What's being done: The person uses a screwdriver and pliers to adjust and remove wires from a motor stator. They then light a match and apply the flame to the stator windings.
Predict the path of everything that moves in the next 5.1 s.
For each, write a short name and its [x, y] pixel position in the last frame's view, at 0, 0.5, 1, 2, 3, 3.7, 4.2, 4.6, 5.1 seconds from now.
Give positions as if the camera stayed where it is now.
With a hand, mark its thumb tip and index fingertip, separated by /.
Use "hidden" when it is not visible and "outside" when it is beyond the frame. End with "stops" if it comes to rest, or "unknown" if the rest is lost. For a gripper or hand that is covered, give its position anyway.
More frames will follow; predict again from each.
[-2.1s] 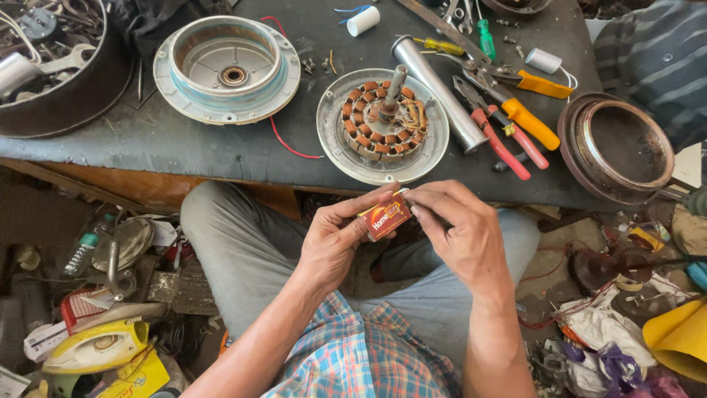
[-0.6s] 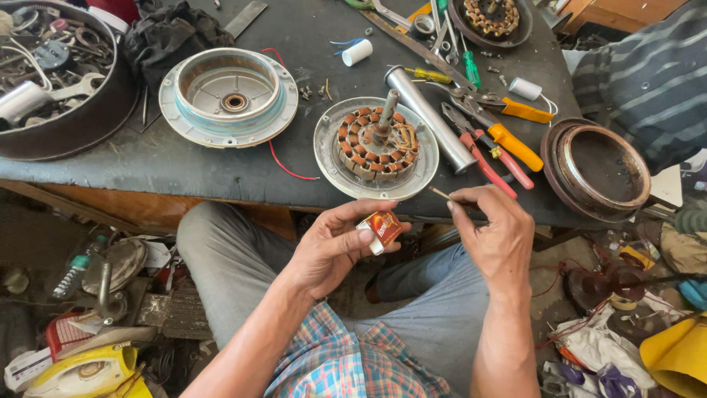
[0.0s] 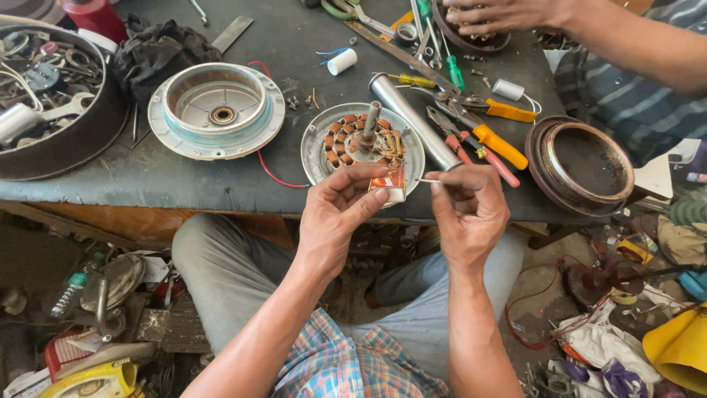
red matchbox: [388, 186] [393, 176] [390, 171] [388, 171] [383, 168] [358, 148] [328, 69] [313, 92] [313, 92]
wooden matchstick: [431, 181] [433, 170] [432, 158] [431, 158] [424, 161] [437, 159] [429, 133] [423, 114] [423, 114]
left hand: [385, 196]/[384, 174] [392, 185]/[386, 169] [389, 177]/[384, 160] [385, 172]/[382, 159] [380, 172]/[376, 158] [356, 151]/[352, 138] [338, 76]/[326, 52] [369, 153]/[363, 122] [395, 168]/[400, 139]
right hand: [435, 185]/[443, 180] [441, 173]/[448, 167] [448, 156]/[447, 150] [445, 155]/[445, 153] [432, 156]/[438, 157] [450, 155]/[453, 154] [453, 124]/[458, 104] [415, 167]/[415, 144] [409, 168]/[411, 144]

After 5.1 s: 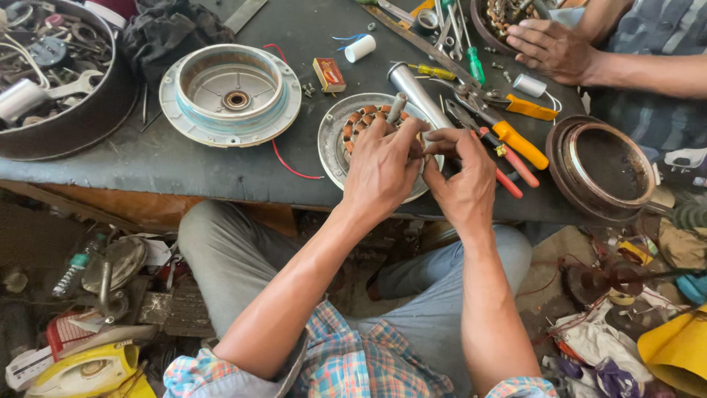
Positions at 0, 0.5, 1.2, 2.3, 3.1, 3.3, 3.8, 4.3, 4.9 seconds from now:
dark brown sandpaper strip: hidden hidden hidden hidden [527, 104] [463, 162] [444, 171] [442, 161] [463, 152]
right hand: [430, 160]/[435, 135] [445, 151]/[452, 129] [430, 162]/[435, 122] [506, 113]/[511, 93] [528, 133]/[539, 95] [468, 170]/[468, 153] [436, 171]/[436, 153] [434, 162]/[436, 152] [458, 155]/[458, 144]

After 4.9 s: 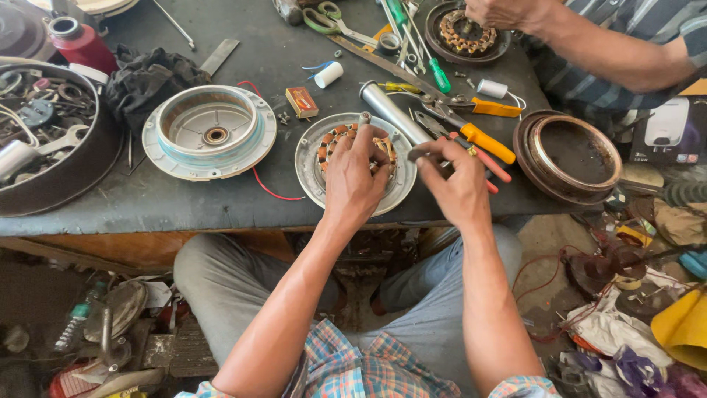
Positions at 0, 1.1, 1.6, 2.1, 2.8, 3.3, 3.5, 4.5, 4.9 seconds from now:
dark brown sandpaper strip: [426, 158] [402, 170] [399, 176] [405, 175] [404, 170] [439, 159] [417, 174] [449, 181] [447, 159]
left hand: [385, 166]/[382, 137] [377, 178]/[372, 150] [380, 181]/[374, 144] [386, 180]/[382, 149] [387, 173]/[383, 142] [388, 172]/[385, 142] stops
right hand: [422, 162]/[421, 152] [396, 175]/[392, 155] [392, 179]/[386, 166] [399, 182]/[404, 167] [397, 176]/[400, 159] [429, 167]/[434, 151] [412, 178]/[412, 168] [468, 158]/[474, 148] [460, 181]/[463, 169]

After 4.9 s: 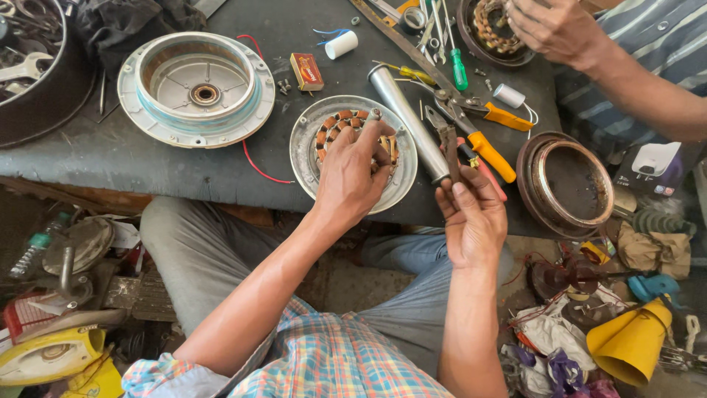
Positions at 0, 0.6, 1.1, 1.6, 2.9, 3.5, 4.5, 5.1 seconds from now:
dark brown sandpaper strip: [451, 156] [438, 163] [406, 155] [394, 157] [412, 148] [438, 132] [400, 148] [406, 134]
left hand: [384, 166]/[389, 134] [384, 166]/[388, 132] [386, 161]/[385, 123] [375, 166]/[379, 130] [386, 160]/[386, 125] stops
right hand: [460, 184]/[465, 171] [431, 179]/[437, 162] [397, 164]/[397, 150] [391, 167]/[393, 153] [398, 165]/[410, 141] [430, 161]/[441, 132] [402, 164]/[405, 145] [416, 163]/[426, 132]

